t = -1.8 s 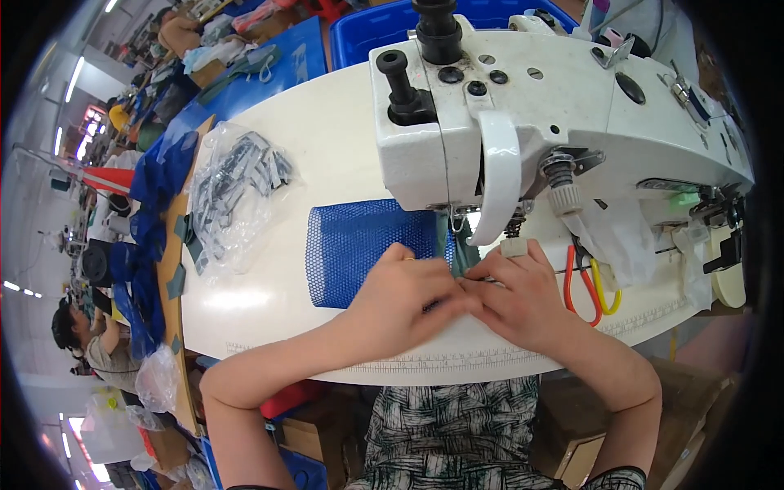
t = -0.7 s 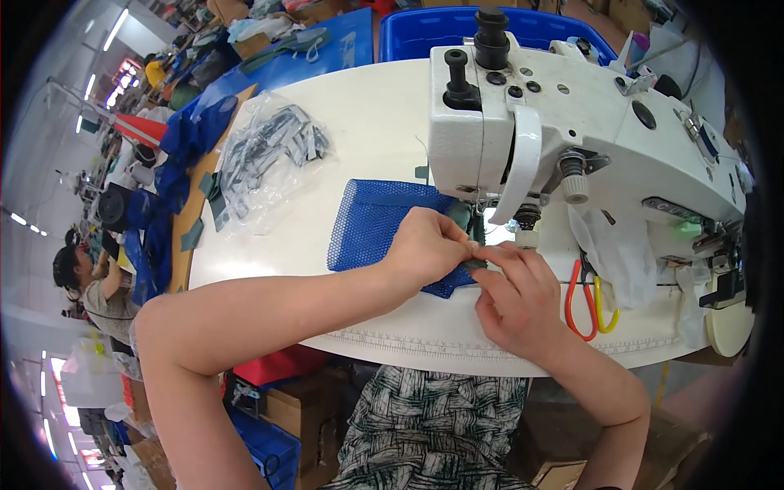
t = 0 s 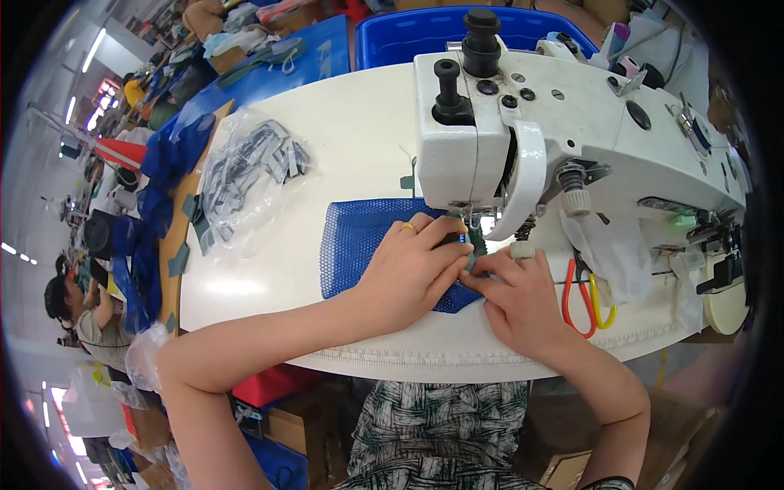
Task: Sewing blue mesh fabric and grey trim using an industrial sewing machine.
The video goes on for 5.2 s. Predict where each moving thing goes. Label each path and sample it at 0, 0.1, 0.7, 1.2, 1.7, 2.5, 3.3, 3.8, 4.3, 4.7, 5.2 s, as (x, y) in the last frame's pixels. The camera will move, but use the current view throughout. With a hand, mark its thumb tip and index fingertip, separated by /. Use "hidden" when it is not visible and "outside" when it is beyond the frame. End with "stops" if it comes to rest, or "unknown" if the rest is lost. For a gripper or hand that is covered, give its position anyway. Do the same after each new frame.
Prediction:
blue mesh pouch with grey trim: (382, 243) (383, 243) (385, 232) (379, 228) (387, 247) (386, 249) (386, 243) (385, 222) (390, 246) (385, 242) (388, 235)
left hand: (460, 267)/(469, 252) (456, 270)/(463, 254) (455, 261)/(462, 242) (446, 275)/(448, 260) (460, 269)/(449, 271) (470, 280)/(461, 281) (454, 279)/(469, 260) (453, 265)/(459, 244) (456, 328)/(461, 308) (448, 311)/(465, 265) (452, 303)/(469, 255)
right hand: (492, 300)/(469, 276) (492, 301)/(469, 283) (495, 294)/(472, 268) (495, 290)/(471, 262) (478, 299)/(470, 287) (494, 293)/(474, 256) (489, 303)/(472, 284) (495, 293)/(472, 261) (472, 309)/(477, 292) (477, 310)/(479, 296) (479, 302)/(481, 283)

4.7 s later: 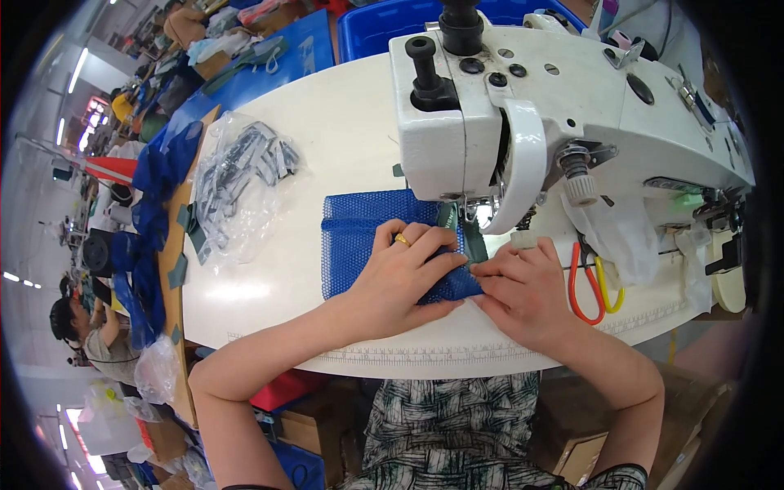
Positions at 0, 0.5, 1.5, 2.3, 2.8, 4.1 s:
blue mesh pouch with grey trim: (380, 238) (383, 230) (378, 214) (378, 207) (374, 204) (377, 255)
left hand: (451, 304)/(464, 256) (454, 296)/(468, 245) (457, 269)/(455, 227) (459, 260)/(448, 221) (457, 251)/(442, 220) (352, 220)/(341, 195)
right hand: (481, 301)/(481, 286) (481, 292)/(482, 273) (486, 270)/(487, 240) (487, 269)/(487, 236) (484, 263)/(499, 236) (488, 293)/(465, 284)

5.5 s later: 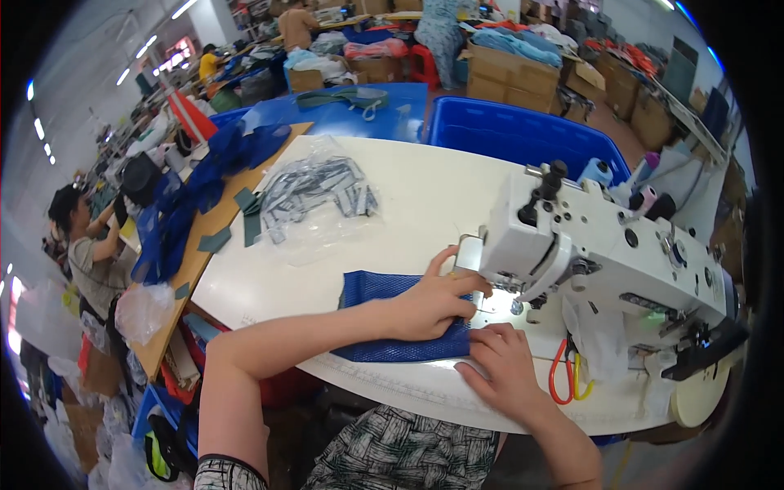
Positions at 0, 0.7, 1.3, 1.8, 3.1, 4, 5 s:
blue mesh pouch with grey trim: (398, 325) (418, 305) (417, 287) (420, 291) (427, 294) stops
translucent white plastic bag: (600, 337) (600, 337) (593, 325) (604, 333) (638, 384) (587, 451) hidden
left hand: (450, 316)/(459, 325) (457, 291)/(469, 292) (457, 302)/(486, 292) (462, 298)/(485, 289) (571, 345)/(583, 311) (562, 334)/(575, 314) (560, 340)/(572, 322)
right hand: (463, 369)/(469, 353) (490, 341)/(494, 330) (596, 312)/(611, 294) (606, 318)/(615, 304) (667, 429)/(666, 424) (591, 449)/(601, 446) (591, 452)/(596, 448)

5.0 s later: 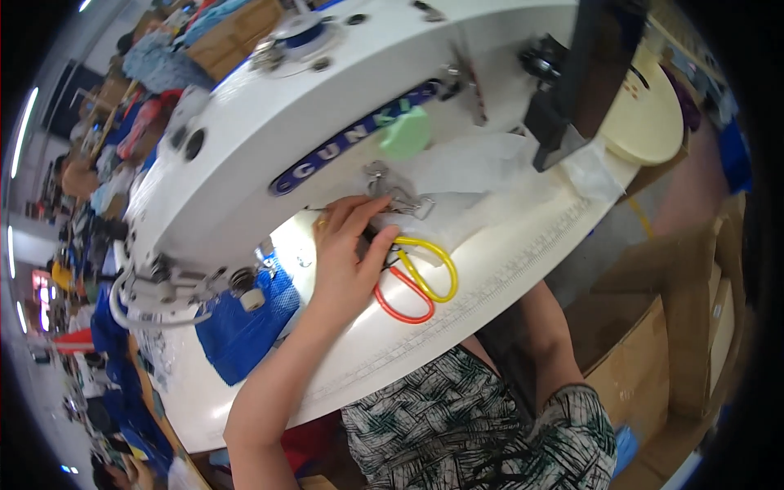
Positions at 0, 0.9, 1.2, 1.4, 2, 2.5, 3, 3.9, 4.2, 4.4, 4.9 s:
metal snap hook: hidden hidden hidden hidden hidden (406, 316) (372, 314) (317, 308) (311, 308) (301, 302) (305, 303)
short grey strap with dark edges: hidden hidden hidden hidden hidden hidden hidden (191, 322) (171, 321) (248, 309) (293, 298)
small bunch of grey trim strips: hidden hidden hidden hidden hidden (177, 279) (184, 287) (185, 310) (180, 326) stops
left hand: (389, 232)/(385, 202) (409, 271)/(412, 254) (325, 298)/(324, 288) (330, 304)/(334, 297) (213, 302)/(215, 297) (189, 298)/(184, 284) (198, 304)/(187, 294) (193, 327)/(187, 318) (172, 323)/(170, 317) (227, 309)/(228, 301) (278, 304)/(283, 290)
right hand: (585, 247)/(587, 239) (435, 197)/(433, 183) (438, 193)/(442, 180) (453, 174)/(455, 169) (451, 241)/(446, 223) (398, 255)/(374, 237) (454, 238)/(449, 220) (305, 304)/(313, 299) (312, 305)/(308, 296) (303, 296)/(299, 290) (302, 300)/(299, 292)

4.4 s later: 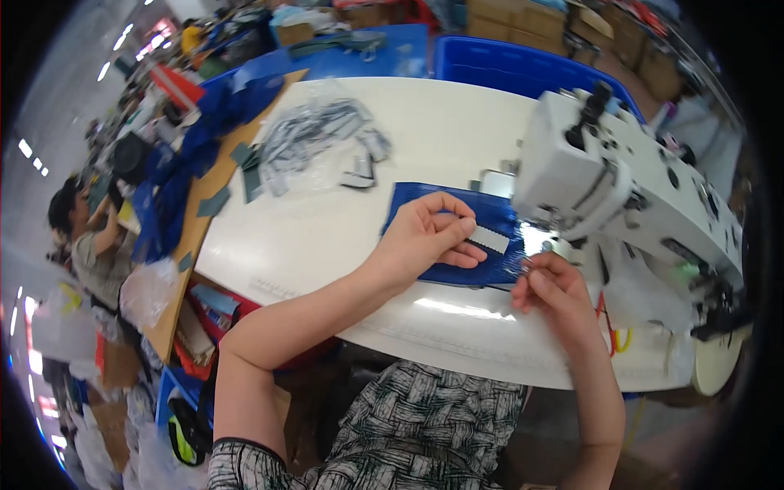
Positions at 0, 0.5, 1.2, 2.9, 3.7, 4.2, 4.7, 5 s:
blue mesh pouch with grey trim: (459, 239) (459, 239) (459, 239) (446, 231) (433, 260) (431, 260) (427, 268) (429, 267)
metal snap hook: (521, 274) (521, 278) (528, 270) (539, 272) (508, 275) hidden hidden hidden
short grey strap with dark edges: (488, 239) (516, 266) (523, 295) (560, 274) (533, 278) (492, 280) (495, 276) (498, 274)
left hand: (472, 220)/(471, 214) (507, 259)/(510, 252) (523, 296)/(533, 261) (509, 276)/(514, 260) (481, 302)/(481, 290) (485, 310)/(482, 301) (485, 279)/(497, 264) (489, 283)/(497, 265)
right hand: (534, 275)/(524, 265) (525, 274)/(520, 266) (520, 282)/(515, 284) (568, 270)/(567, 274) (542, 279)/(547, 286) (493, 284)/(498, 293) (503, 276)/(507, 287) (507, 275)/(508, 288)

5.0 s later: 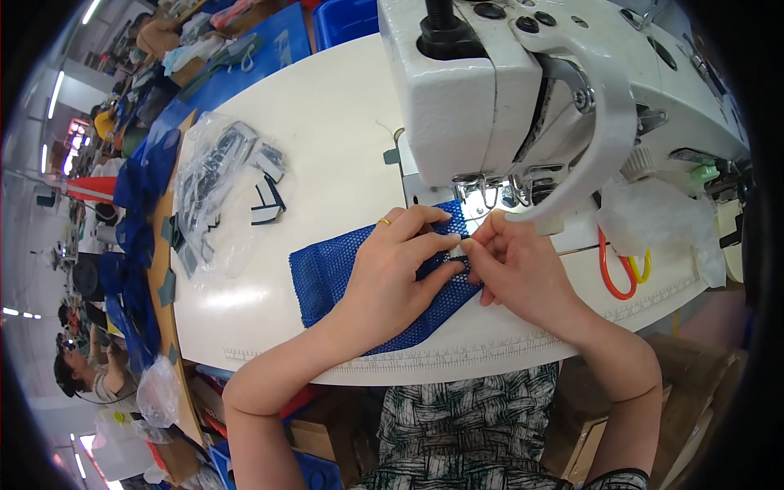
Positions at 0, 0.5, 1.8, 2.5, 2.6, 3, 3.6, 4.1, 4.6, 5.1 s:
left hand: (450, 266)/(451, 242) (451, 264)/(449, 244) (453, 264)/(452, 242) (452, 254)/(452, 239) (451, 250)/(451, 235) (448, 251)/(443, 234) (448, 242)/(444, 224) (449, 250)/(445, 226) (452, 257)/(446, 227) (451, 258)/(449, 234)
right hand: (469, 246)/(477, 259) (486, 306)/(476, 289) (479, 307)/(475, 289) (484, 303)/(477, 288) (484, 305)/(477, 287) (482, 303)/(475, 287) (480, 303)/(473, 287) (481, 305)/(472, 286) (482, 299)/(478, 279) (482, 297)/(479, 281)

